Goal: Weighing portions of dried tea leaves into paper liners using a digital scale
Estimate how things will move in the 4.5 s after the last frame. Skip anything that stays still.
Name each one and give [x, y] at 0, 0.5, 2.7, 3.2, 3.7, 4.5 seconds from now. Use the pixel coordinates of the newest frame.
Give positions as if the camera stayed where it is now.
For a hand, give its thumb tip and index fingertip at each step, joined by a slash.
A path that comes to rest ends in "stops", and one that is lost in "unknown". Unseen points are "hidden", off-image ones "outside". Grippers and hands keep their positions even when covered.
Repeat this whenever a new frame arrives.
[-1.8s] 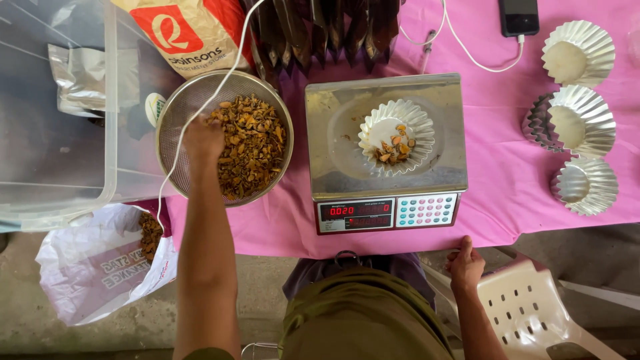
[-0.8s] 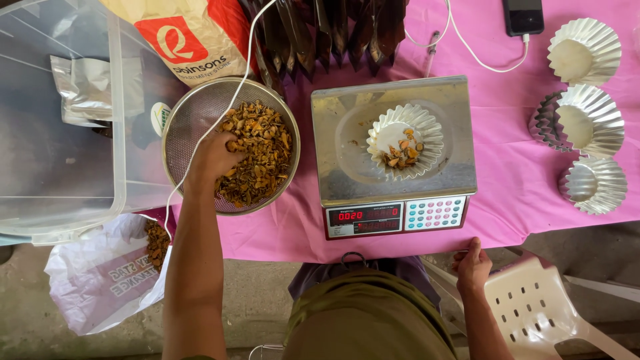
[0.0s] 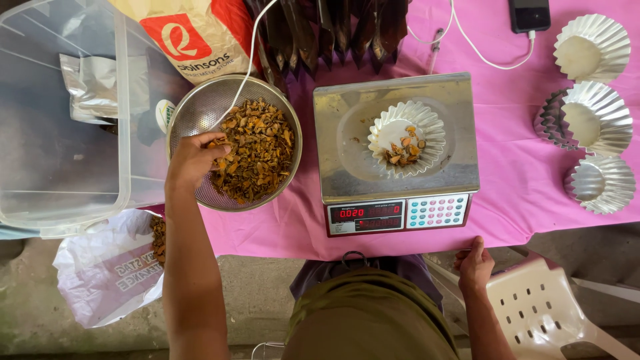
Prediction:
handful of dried tea leaves: [217, 148] [235, 150] hidden hidden hidden hidden
left hand: [231, 149]/[223, 135] [247, 149]/[239, 134] [258, 181]/[260, 175] [224, 170]/[223, 166] [237, 164]/[228, 156] [223, 176]/[213, 167]

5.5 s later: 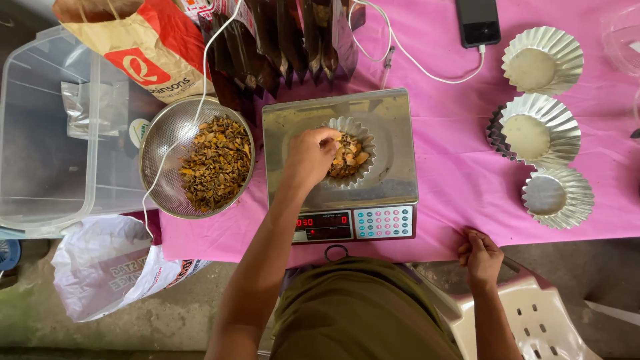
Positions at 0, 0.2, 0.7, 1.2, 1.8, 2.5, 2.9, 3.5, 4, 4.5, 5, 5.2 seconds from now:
left hand: [337, 146]/[344, 137] [333, 141]/[343, 134] [332, 142]/[340, 138] [328, 143]/[325, 126] [218, 178]/[207, 177] [213, 173]/[210, 163] [327, 154]/[333, 140] [334, 151]/[335, 158] [334, 147]/[340, 151] [343, 167]/[342, 148] [346, 157]/[349, 146] [348, 157]/[355, 151]

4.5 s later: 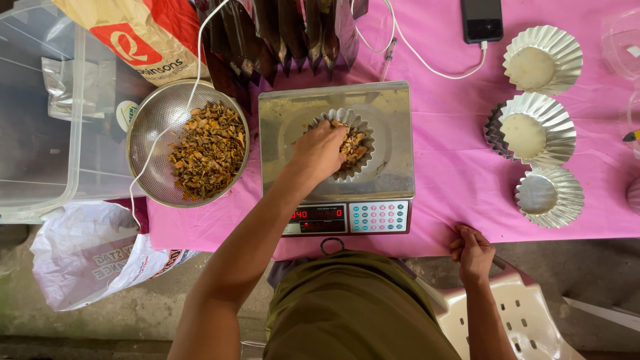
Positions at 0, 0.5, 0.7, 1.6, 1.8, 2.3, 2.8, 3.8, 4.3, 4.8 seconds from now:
left hand: [341, 158]/[341, 139] [345, 148]/[349, 137] [347, 148]/[354, 142] [340, 149]/[347, 142] [342, 148]/[350, 138] [339, 147]/[346, 128] [199, 152]/[191, 139] [241, 134]/[239, 142] [341, 155]/[344, 146] [343, 150]/[344, 146]

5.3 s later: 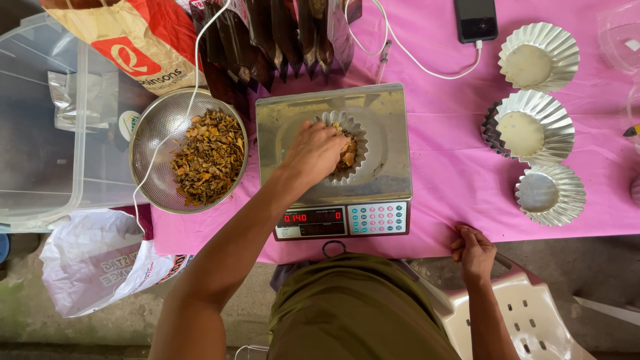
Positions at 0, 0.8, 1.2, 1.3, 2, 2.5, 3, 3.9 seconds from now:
fluted metal tin: [336, 147] [336, 147] [336, 147] [336, 147] [331, 149] [417, 182] [552, 259] [604, 210]
fluted metal tin: [550, 194] [550, 194] [550, 194] [550, 194] [550, 194] [550, 194] [550, 194] [385, 174]
left hand: [337, 148]/[335, 151] [326, 137]/[333, 128] [202, 153]/[201, 145] [193, 167]/[189, 158] [308, 159]/[301, 155] [383, 188]/[381, 192] [527, 231]/[531, 212] [382, 214]/[380, 203]
right hand: [465, 230]/[459, 228] [466, 230]/[460, 228] [466, 230]/[460, 228] [466, 230]/[460, 228] [465, 230]/[459, 228] [484, 240]/[472, 233] [556, 281]/[552, 275] [603, 225]/[597, 230]

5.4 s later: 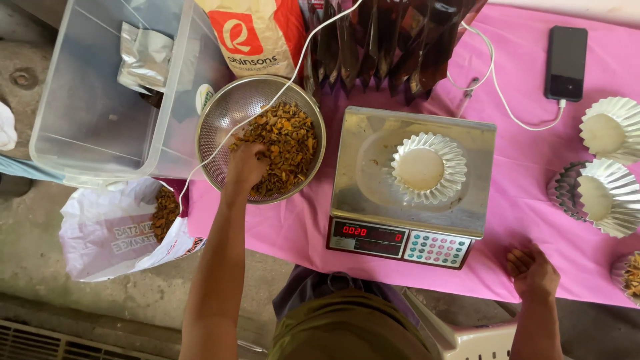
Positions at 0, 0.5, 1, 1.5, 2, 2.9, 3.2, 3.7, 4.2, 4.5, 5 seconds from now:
handful of dried tea leaves: hidden hidden [275, 127] [273, 134] [285, 125] [424, 176] stops
left hand: [267, 160]/[265, 148] [300, 144]/[297, 119] [288, 134]/[286, 123] [291, 140]/[285, 124] [310, 135]/[304, 119] [436, 170]/[435, 179] [349, 125]/[352, 133] [261, 145]/[252, 146] [257, 180]/[246, 180] [263, 183]/[252, 174] [273, 170]/[260, 166]

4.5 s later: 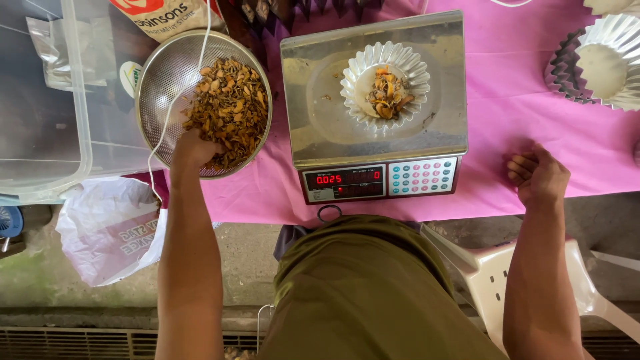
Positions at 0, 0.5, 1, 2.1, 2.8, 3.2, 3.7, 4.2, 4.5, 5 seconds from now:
handful of dried tea leaves: hidden hidden hidden [187, 146] [185, 146] [184, 145] [179, 152] [209, 117] [356, 76] [391, 82]
left hand: [223, 151]/[211, 144] [225, 133]/[214, 133] [220, 135]/[216, 127] [199, 144]/[190, 129] [195, 147]/[189, 125] [197, 148]/[186, 129] [190, 149]/[184, 136] [222, 117]/[222, 104] [361, 82]/[375, 67] [367, 77]/[401, 67]

